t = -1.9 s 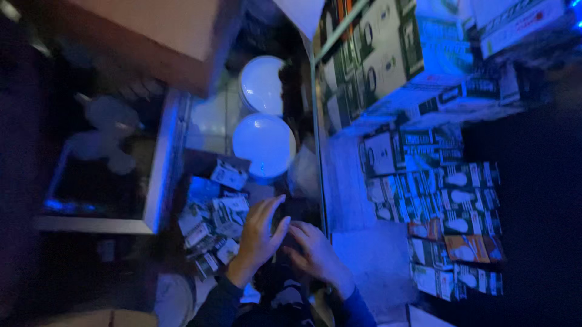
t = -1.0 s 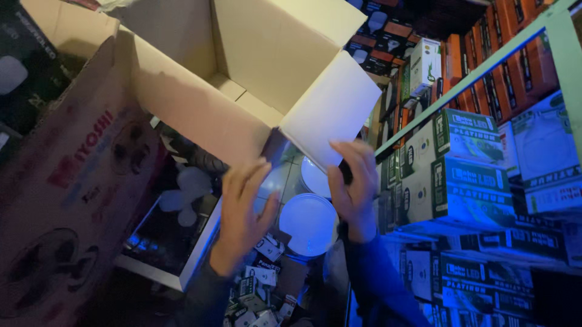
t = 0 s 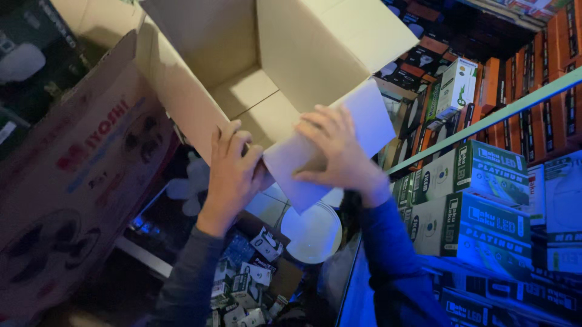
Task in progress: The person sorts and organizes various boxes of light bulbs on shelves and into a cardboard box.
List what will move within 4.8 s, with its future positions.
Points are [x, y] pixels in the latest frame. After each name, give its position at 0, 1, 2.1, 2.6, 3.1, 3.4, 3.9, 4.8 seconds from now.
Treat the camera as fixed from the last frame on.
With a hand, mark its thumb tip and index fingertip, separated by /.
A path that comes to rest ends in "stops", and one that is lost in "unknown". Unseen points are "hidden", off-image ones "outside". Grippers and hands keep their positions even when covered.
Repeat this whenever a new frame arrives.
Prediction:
large open cardboard box: [264, 86] [262, 132] [255, 146] [262, 168] stops
white and green Platinum bulb box: [219, 291] [219, 291] [219, 291] [219, 291] [219, 291] [219, 291] [219, 291] [234, 225]
left hand: [265, 163]/[260, 153] [238, 209]/[228, 198] [234, 253]/[213, 223] [223, 267]/[211, 240] [235, 285]/[231, 265] [228, 290]/[222, 272] [218, 293]/[205, 270] [227, 270]/[196, 258]
right hand: [297, 177]/[298, 125] [276, 202]/[291, 183] [282, 152]/[291, 128] unknown

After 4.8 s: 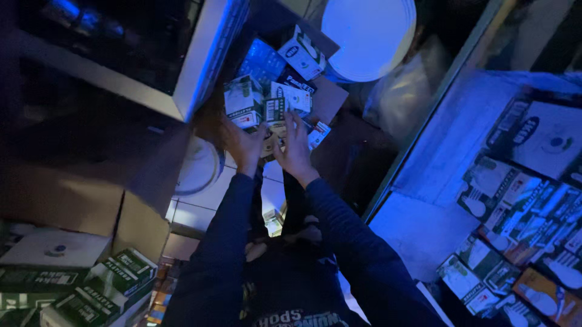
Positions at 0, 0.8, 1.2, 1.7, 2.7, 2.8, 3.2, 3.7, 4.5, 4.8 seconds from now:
white and green Platinum bulb box: [244, 102] [234, 105] [302, 145] [352, 100] [356, 98] [357, 100] [354, 103] [372, 118] [507, 233] [521, 220]
green bulb box with white bulb picture: [302, 53] [302, 53] [302, 53] [302, 53] [315, 29] [317, 34] [315, 50] [298, 82] [382, 138] [386, 143]
left hand: [264, 126]/[218, 113] [254, 140]/[212, 113] [301, 183]/[277, 154] [309, 84]/[298, 68] [319, 26]/[296, 0] [321, 30]/[297, 3] [314, 56]/[281, 33] [297, 101]/[271, 85] [381, 157]/[364, 125] [387, 166]/[371, 130]
right hand: [274, 141]/[288, 112] [272, 135]/[288, 106] [298, 170]/[300, 152] [349, 117]/[354, 103] [355, 112]/[362, 103] [354, 114]/[362, 104] [354, 123]/[357, 110] [370, 151]/[385, 125] [502, 251]/[555, 264] [501, 223]/[578, 241]

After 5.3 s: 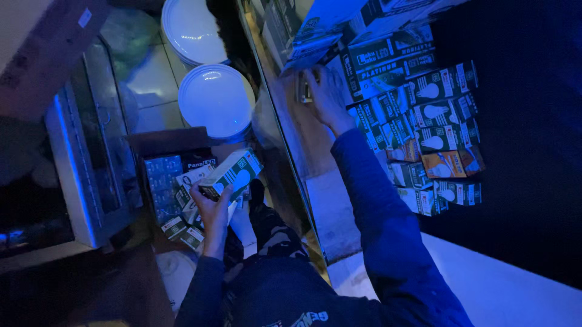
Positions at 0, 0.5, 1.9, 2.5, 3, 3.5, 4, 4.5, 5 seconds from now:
white and green Platinum bulb box: [309, 86] [321, 153] [400, 160] [396, 166] stops
green bulb box with white bulb picture: [231, 175] [238, 171] [330, 179] [342, 190] [365, 166] stops
left hand: [230, 187]/[203, 180] [237, 182]/[213, 172] [329, 182]/[310, 162] [327, 195]/[312, 170] [298, 203]/[289, 185] [295, 204]/[286, 187] [288, 202]/[280, 186] [252, 205]/[242, 192] [181, 212]/[157, 205]
right hand: [313, 98]/[307, 69] [319, 158]/[336, 126] [380, 151]/[407, 134] [352, 185]/[375, 165] [359, 166]/[383, 149] [361, 164]/[384, 148] [354, 171]/[378, 161] [249, 205]/[247, 195] [211, 197]/[210, 177]

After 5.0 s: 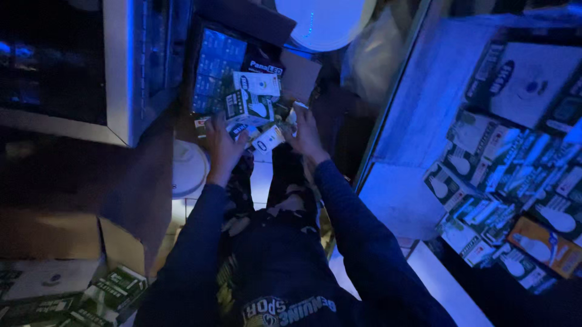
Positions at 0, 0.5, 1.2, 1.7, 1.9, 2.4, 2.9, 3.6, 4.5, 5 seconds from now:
white and green SKEM bulb box: [256, 84] [255, 89] [298, 75] [362, 135] [402, 161] [461, 219] [477, 225] [475, 222] [473, 210] [470, 205]
green and white LED bulb box: [247, 110] [251, 112] [220, 118] [288, 136] [336, 147] [412, 180] [450, 187] [436, 195] [436, 191] [439, 209]
left hand: [247, 133]/[225, 113] [255, 109]/[220, 95] [225, 125]/[180, 108] [302, 157]/[274, 124] [349, 179]/[336, 141] [424, 216]/[448, 184] [465, 223]/[514, 202] [447, 220]/[491, 212] [447, 223]/[483, 210] [454, 239]/[493, 231]
right hand: [283, 129]/[294, 104] [275, 103]/[270, 74] [298, 107]/[321, 83] [375, 179]/[415, 161] [413, 206]/[463, 201] [476, 254]/[532, 272] [495, 247]/[547, 259] [500, 231]/[542, 245] [500, 231]/[544, 239] [432, 252]/[479, 240]

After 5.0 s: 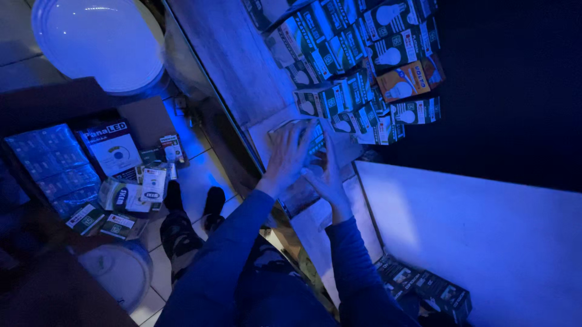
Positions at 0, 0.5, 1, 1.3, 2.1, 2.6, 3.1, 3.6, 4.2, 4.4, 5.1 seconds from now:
green and white LED bulb box: [300, 138] [331, 152] [356, 137] [357, 137] [341, 144] stops
left hand: [305, 150]/[311, 120] [293, 184]/[284, 152] [249, 191]/[230, 166] [249, 193]/[229, 168] [202, 216]/[181, 201] [129, 232]/[102, 226] [99, 247]/[79, 252] [135, 261]/[140, 257] [135, 219]/[144, 216] stops
right hand: [301, 172]/[326, 134] [337, 164]/[354, 146] [357, 147]/[382, 131] [356, 145]/[382, 130] [232, 231]/[228, 219] [181, 220]/[178, 203] [97, 224]/[82, 199] [121, 176]/[130, 163] [152, 171]/[151, 179] [151, 171]/[151, 179] [146, 168]/[152, 166]

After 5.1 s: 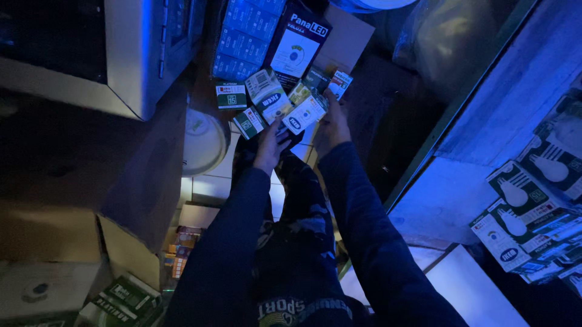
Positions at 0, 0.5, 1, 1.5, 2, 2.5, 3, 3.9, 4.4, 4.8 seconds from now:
larger SKEM bulb box: [268, 95] [267, 90] [272, 82] [271, 78] [272, 75] [279, 68] [256, 58] [297, 123] [435, 173] [564, 159]
small white SKEM bulb box: [305, 114] [304, 110] [302, 108] [303, 106] [308, 102] [311, 95] [304, 82] [312, 82] stops
slim white and orange bulb box: [338, 85] [339, 85] [340, 84] [343, 74] [338, 65] [347, 58] stops
left hand: [278, 120]/[279, 119] [278, 119]/[279, 120] [272, 114]/[278, 112] [255, 104]/[278, 95] [257, 98]/[279, 90] [260, 92]/[279, 83] [243, 86]/[254, 74] [313, 152]/[273, 99] [389, 198]/[461, 165] [453, 197]/[497, 132]
right hand: [327, 90]/[330, 90] [330, 89]/[330, 85] [325, 92]/[333, 88] [328, 88]/[347, 78] [339, 75]/[349, 70] [336, 95]/[322, 84] [322, 93]/[328, 85] [317, 169]/[363, 120] [400, 220]/[486, 173] [540, 201]/outside

